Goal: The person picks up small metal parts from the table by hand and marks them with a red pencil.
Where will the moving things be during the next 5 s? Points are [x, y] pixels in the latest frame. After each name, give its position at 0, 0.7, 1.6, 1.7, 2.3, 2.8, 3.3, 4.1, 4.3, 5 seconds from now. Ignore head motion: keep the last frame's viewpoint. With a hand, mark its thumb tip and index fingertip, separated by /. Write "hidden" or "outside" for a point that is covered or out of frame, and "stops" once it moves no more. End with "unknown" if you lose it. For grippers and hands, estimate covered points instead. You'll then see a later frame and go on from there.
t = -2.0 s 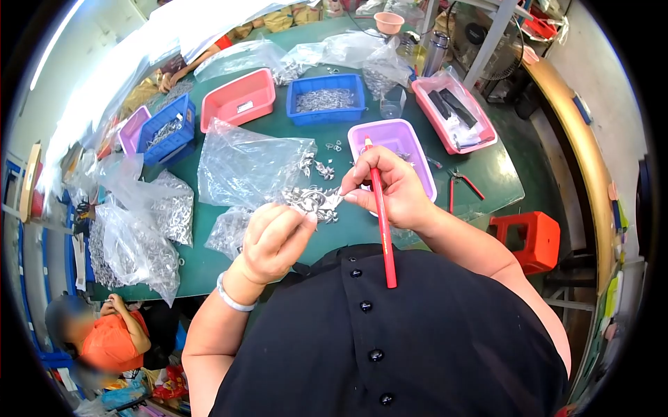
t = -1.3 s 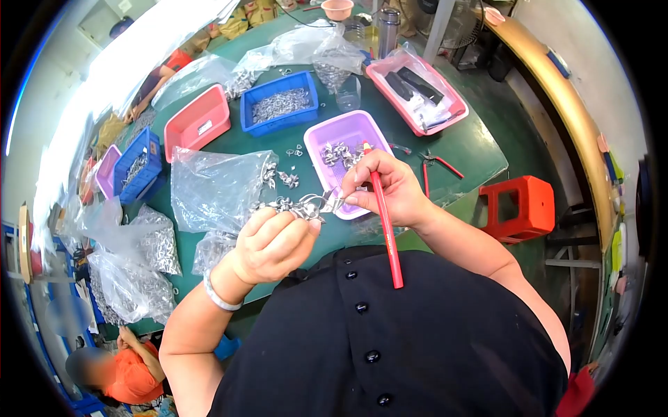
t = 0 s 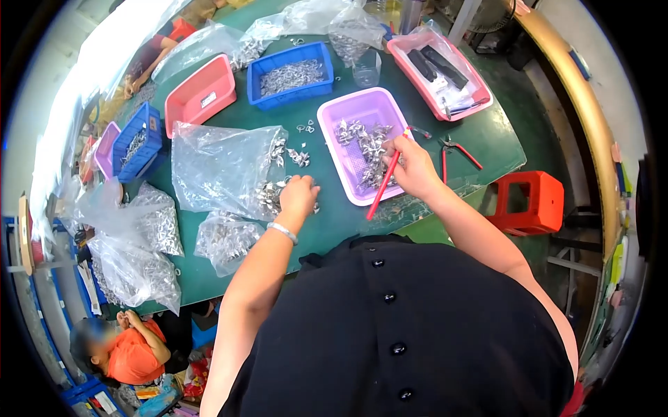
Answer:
red pencil: [385, 181] [331, 200] [302, 211] [305, 210] [306, 212] [300, 239] [299, 241] [299, 240] [300, 243] [362, 223]
bunch of silver metal parts: [289, 192] [281, 181] [260, 202] [260, 201] [257, 206] [254, 209] [253, 208] [250, 210] [255, 213] [264, 214]
left hand: [317, 190]/[309, 185] [262, 179]/[269, 181] [213, 205]/[249, 199] [224, 218]/[245, 205] [243, 231]/[245, 206] [257, 232]/[245, 207] [255, 230]/[241, 205] [251, 229]/[237, 210] [260, 232]/[246, 213] [271, 236]/[257, 218]
right hand: [388, 159]/[394, 154] [311, 183]/[318, 175] [272, 197]/[282, 173] [274, 193]/[285, 170] [273, 196]/[288, 173] [271, 223]/[280, 196] [272, 228]/[280, 202] [272, 225]/[279, 200] [275, 220]/[281, 200] [288, 242]/[298, 233]

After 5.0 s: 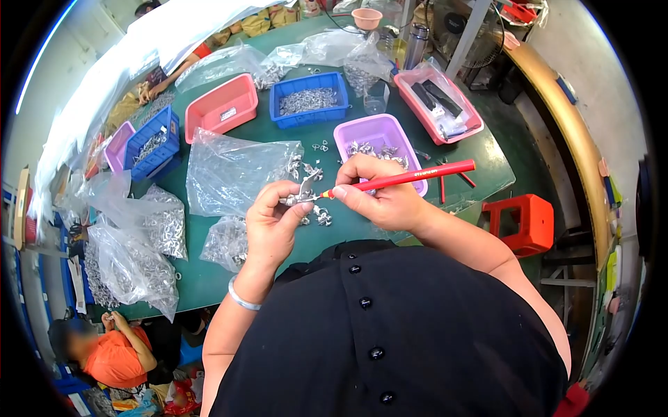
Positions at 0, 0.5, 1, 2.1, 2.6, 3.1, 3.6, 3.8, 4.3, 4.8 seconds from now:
red pencil: [398, 179] [412, 180] [434, 172] [427, 171] [421, 164] [448, 188] [413, 173] [398, 169] [386, 170] [375, 178]
bunch of silver metal parts: [300, 195] [307, 193] [319, 189] [381, 177] [390, 179] hidden hidden hidden hidden hidden
bunch of silver metal parts: [312, 172] [312, 172] [312, 172] [312, 172] [312, 172] [315, 173] [335, 173] [345, 185] [321, 198] [296, 193]
left hand: [309, 208]/[301, 190] [318, 205]/[308, 185] [330, 199]/[320, 175] [363, 194]/[361, 158] [311, 183]/[301, 176] [311, 172]/[309, 174] [330, 163]/[333, 166] [342, 171]/[343, 174] [309, 179]/[317, 181] [283, 199]/[287, 171]
right hand: [339, 195]/[346, 190] [354, 199]/[361, 196] [383, 165]/[375, 161] [395, 163]/[390, 151] [405, 149]/[407, 140] [431, 172]/[431, 166] [383, 159]/[383, 154] [360, 163]/[357, 159] [341, 176]/[339, 168] [326, 174]/[329, 163]

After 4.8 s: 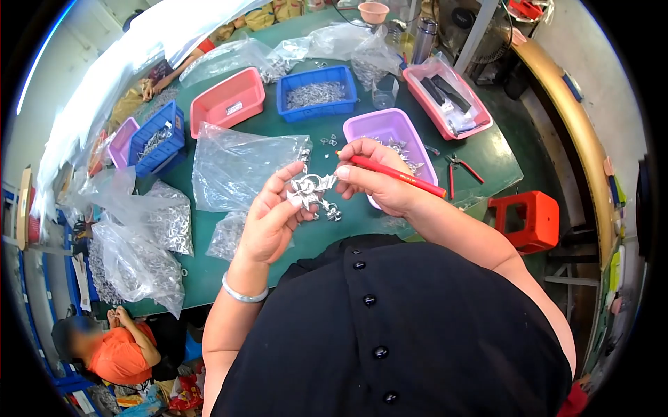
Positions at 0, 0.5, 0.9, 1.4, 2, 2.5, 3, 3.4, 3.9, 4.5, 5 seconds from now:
red pencil: [391, 174] [382, 187] [382, 200] [382, 204] [394, 188] [395, 181] [395, 180] [395, 179] [393, 191] [397, 206] [420, 187]
bunch of silver metal parts: [310, 189] [301, 193] [298, 198] [298, 202] [305, 201] [309, 199] [312, 200] [315, 198] [318, 201] [338, 192] [365, 169]
left hand: [297, 195]/[300, 166] [291, 200]/[289, 170] [292, 207]/[281, 173] [290, 211]/[277, 176] [296, 226]/[292, 180] [297, 209]/[297, 180] [296, 204]/[302, 185] [293, 195]/[304, 185] [294, 195]/[307, 190] [312, 185]/[326, 195] [335, 167]/[345, 186]
right hand: [342, 169]/[344, 159] [335, 186]/[334, 164] [337, 198]/[334, 168] [336, 200]/[332, 173] [341, 181]/[338, 171] [343, 178]/[340, 174] unknown

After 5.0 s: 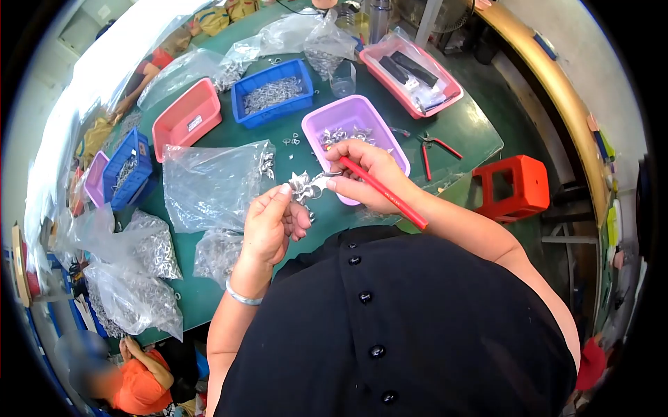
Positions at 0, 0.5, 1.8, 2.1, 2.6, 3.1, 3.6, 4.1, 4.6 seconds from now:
red pencil: [379, 190] [384, 161] [352, 183] [341, 196] [346, 217] [343, 227] [340, 234] [341, 235] [339, 223]
bunch of silver metal parts: [308, 187] [358, 143] hidden hidden hidden hidden hidden hidden hidden
bunch of silver metal parts: hidden hidden [290, 180] [283, 201] [257, 201] [255, 211] [260, 226] [260, 225] [261, 215]
left hand: [283, 184]/[297, 201] [274, 189]/[278, 188] [276, 178]/[280, 185] [267, 202]/[273, 208] [248, 213]/[254, 216] [263, 229]/[241, 216] [270, 231]/[251, 212] [271, 228]/[253, 210] [270, 220]/[253, 201]
right hand: [331, 186]/[331, 161] [365, 156]/[368, 139] [323, 181]/[312, 159] [307, 194]/[290, 178] [295, 216]/[290, 195] [296, 210]/[292, 192] [295, 214]/[291, 196] [296, 215]/[291, 200] [302, 213]/[291, 190]

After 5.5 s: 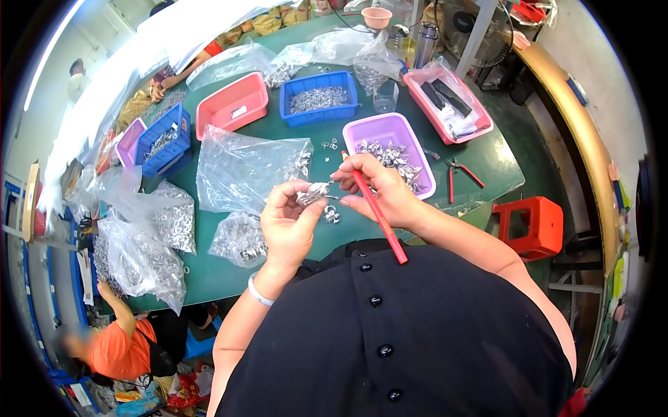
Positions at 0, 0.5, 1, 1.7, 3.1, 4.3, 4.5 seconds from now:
red pencil: [374, 207] [378, 204] [380, 195] [403, 167] [424, 190] [398, 183] [389, 186]
bunch of silver metal parts: [315, 193] [316, 183] [319, 172] [343, 164] hidden hidden hidden
bunch of silver metal parts: hidden hidden hidden hidden [303, 166] [336, 176] [326, 184]
left hand: [322, 202]/[307, 186] [323, 193]/[308, 179] [331, 182]/[315, 172] [350, 173]/[336, 167] [313, 180]/[305, 175] [317, 188]/[319, 196] [306, 197]/[308, 204]
right hand: [347, 204]/[344, 170] [350, 195]/[348, 167] [350, 184]/[349, 163] [370, 172]/[362, 164] [413, 177]/[420, 167] [364, 175]/[357, 160] [349, 182]/[342, 166]

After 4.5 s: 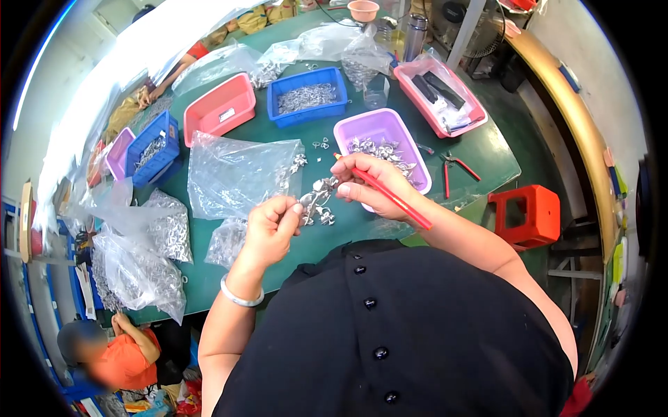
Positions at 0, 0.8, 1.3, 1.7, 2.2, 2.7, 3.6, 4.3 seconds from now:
red pencil: [384, 192] [372, 192] [368, 190] [396, 180] [402, 225] [396, 231] [404, 223] [403, 201]
bunch of silver metal parts: [318, 193] [318, 207] [318, 205] [317, 205] [307, 198] [306, 204] [312, 200] [308, 193]
left hand: [298, 207]/[301, 214] [281, 192]/[306, 200] [304, 199]/[319, 178] [305, 206]/[310, 174] [302, 207]/[288, 176] [304, 215]/[286, 183] [311, 212]/[292, 179] [307, 206]/[286, 175]
right hand: [342, 190]/[334, 173] [330, 190]/[324, 188] [325, 190]/[312, 183] [344, 173]/[331, 148] [359, 226]/[358, 216] [355, 229]/[352, 218] [362, 221]/[359, 212] [362, 197]/[355, 178]

